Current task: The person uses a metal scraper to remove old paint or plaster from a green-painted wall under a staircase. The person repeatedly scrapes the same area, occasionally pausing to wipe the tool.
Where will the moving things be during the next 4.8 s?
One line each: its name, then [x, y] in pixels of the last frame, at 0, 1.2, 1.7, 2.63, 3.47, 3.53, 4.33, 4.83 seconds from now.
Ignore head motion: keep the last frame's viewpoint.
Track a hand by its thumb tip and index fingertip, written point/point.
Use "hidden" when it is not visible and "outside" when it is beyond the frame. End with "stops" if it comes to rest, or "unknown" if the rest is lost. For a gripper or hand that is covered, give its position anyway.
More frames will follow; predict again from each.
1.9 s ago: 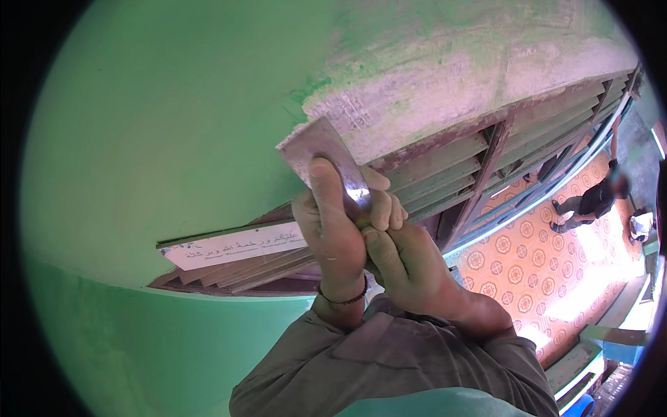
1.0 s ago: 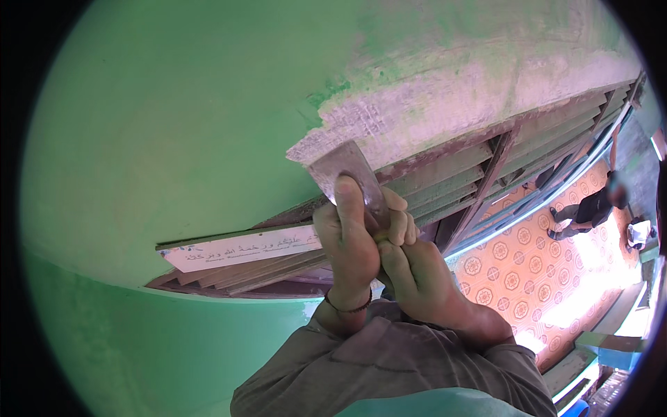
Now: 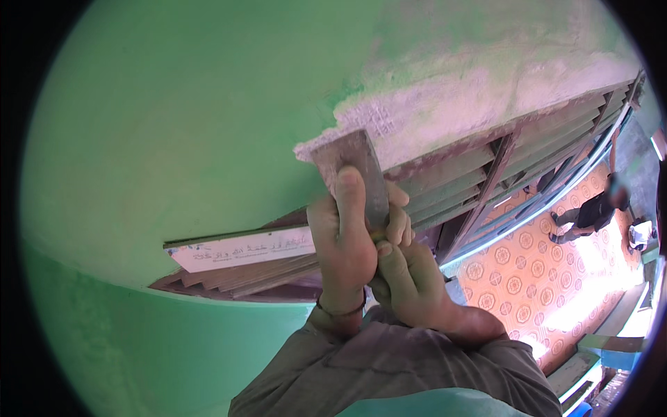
metal scraper with grey-yellow handle: [376, 214] [377, 191] [355, 203] [432, 281] [453, 257] [451, 255] [457, 252] [396, 245]
left hand: [335, 162]/[392, 193] [341, 148]/[393, 180] [306, 158]/[348, 164] [426, 276]/[424, 266] [398, 367]/[400, 371] [401, 354]/[404, 358] [361, 282]/[365, 269] [248, 272]/[279, 239]
right hand: [378, 241]/[363, 256] [381, 242]/[367, 260] [387, 254]/[376, 248] [419, 273]/[415, 259] [436, 261]/[434, 254] [434, 258]/[432, 251] [431, 229]/[430, 210] [378, 196]/[370, 164]

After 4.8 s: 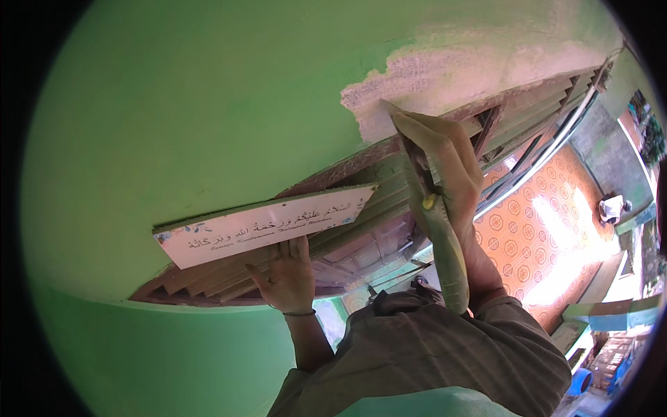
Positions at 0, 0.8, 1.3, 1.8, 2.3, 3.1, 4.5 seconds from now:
metal scraper with grey-yellow handle: [428, 195] [376, 171] [387, 163] [397, 143] [392, 170] [402, 156] [408, 148]
left hand: [242, 265]/[273, 225] [241, 220]/[260, 190] [240, 217]/[262, 186] [241, 216]/[261, 185] [244, 220]/[259, 192] stops
right hand: [403, 153]/[405, 117] [375, 133]/[392, 77] [379, 128]/[392, 82] [385, 115]/[395, 69] [385, 128]/[384, 81] [375, 111]/[384, 66] [395, 98]/[392, 56]

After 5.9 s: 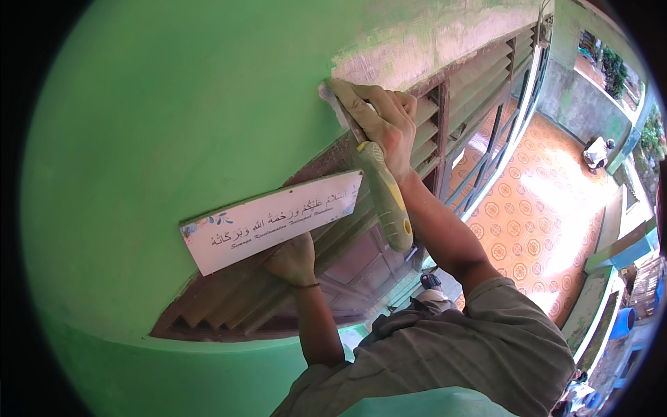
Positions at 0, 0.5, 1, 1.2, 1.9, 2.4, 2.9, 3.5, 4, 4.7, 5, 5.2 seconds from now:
metal scraper with grey-yellow handle: [368, 149] [364, 125] [361, 113] [366, 130] [362, 174] [364, 172] [388, 151] [380, 134] [377, 127] [383, 132] [380, 132] [380, 125]
left hand: [256, 235]/[264, 207] [254, 235]/[263, 207] [254, 236]/[262, 209] [256, 237]/[263, 210] [350, 254]/[356, 217] [372, 184]/[377, 185] [406, 155]/[397, 144] [344, 112]/[389, 130] [342, 104]/[384, 125] [342, 108]/[389, 125] [340, 106]/[385, 124] [342, 98]/[380, 115]
right hand: [342, 112]/[334, 89] [340, 91]/[333, 65] [340, 90]/[333, 64] [339, 88]/[334, 62] [343, 132]/[339, 101] [400, 180]/[394, 136] [420, 191]/[391, 178] [399, 160]/[389, 181] [400, 153]/[387, 181] [403, 153]/[396, 186] [400, 161]/[380, 181] [401, 147]/[397, 179]

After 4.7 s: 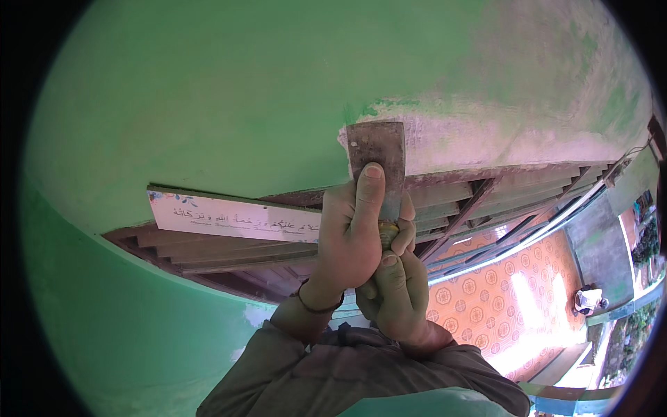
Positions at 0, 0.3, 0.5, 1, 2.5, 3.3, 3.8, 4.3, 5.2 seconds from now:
metal scraper with grey-yellow handle: [389, 213] [387, 208] [391, 203] [392, 194] [404, 189] [405, 187] [405, 189] [405, 187] [386, 205]
left hand: [360, 164]/[400, 209] [361, 159]/[399, 202] [366, 155]/[399, 190] [372, 147]/[389, 184] [384, 140]/[408, 173] [382, 141]/[411, 175] [382, 140]/[412, 175] [384, 142]/[411, 174] [364, 157]/[391, 184]
right hand: [393, 246]/[366, 269] [386, 249]/[356, 251] [396, 236]/[372, 262] [393, 235]/[369, 257] [405, 230]/[377, 250] [402, 230]/[373, 247] [402, 233]/[377, 250] [398, 235]/[375, 251] [390, 237]/[368, 260]

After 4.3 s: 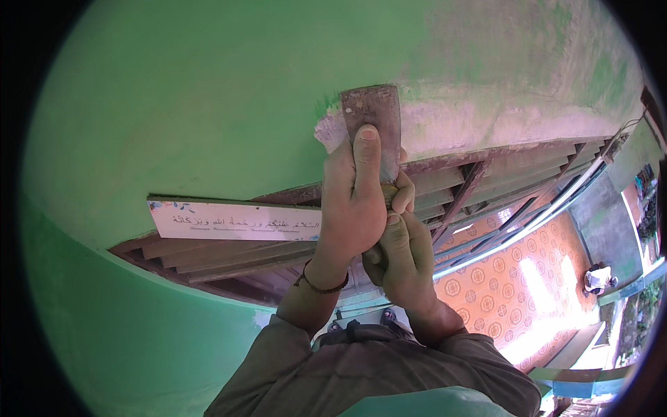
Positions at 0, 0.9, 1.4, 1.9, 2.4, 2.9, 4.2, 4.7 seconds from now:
metal scraper with grey-yellow handle: [388, 176] [371, 196] [374, 191] [373, 190] [375, 186] [376, 181] [382, 192] [381, 191]
left hand: [360, 134]/[392, 163] [343, 150]/[375, 175] [350, 143]/[380, 178] [350, 139]/[382, 171] [350, 136]/[383, 172] [344, 132]/[382, 168] [352, 140]/[391, 170] [354, 131]/[390, 166]
right hand: [386, 224]/[366, 242] [379, 227]/[360, 251] [380, 221]/[356, 240] [379, 217]/[351, 231] [379, 217]/[357, 236] [381, 217]/[359, 237] [389, 228]/[361, 245] [385, 216]/[361, 235]

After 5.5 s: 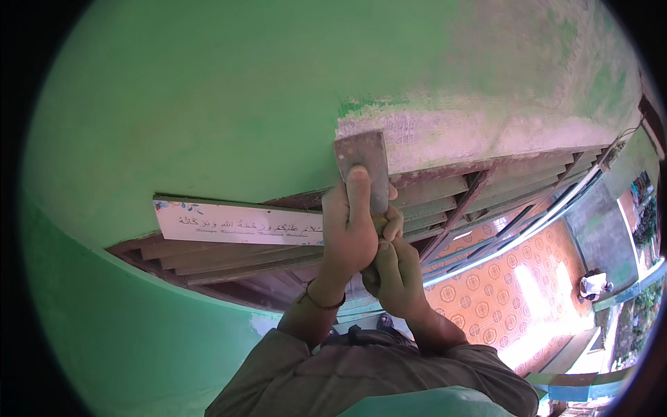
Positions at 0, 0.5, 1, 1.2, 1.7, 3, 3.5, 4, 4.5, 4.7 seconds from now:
metal scraper with grey-yellow handle: [378, 210] [377, 195] [377, 192] [378, 203] [376, 191] [376, 270] [370, 316] [324, 302] [306, 314] [305, 314]
left hand: [349, 155]/[381, 181] [352, 158]/[381, 180] [348, 152]/[381, 178] [351, 155]/[381, 179] [352, 143]/[379, 173] [372, 256]/[377, 272] [291, 350]/[287, 351] [314, 306]/[327, 295] [300, 304]/[312, 305] [300, 303]/[313, 306]
right hand: [382, 233]/[358, 241] [380, 236]/[362, 254] [382, 235]/[363, 256] [383, 235]/[364, 256] [383, 226]/[363, 247] [378, 288]/[368, 295] [376, 322]/[384, 313] [337, 304]/[358, 284] [320, 323]/[322, 318] [309, 326]/[308, 322]

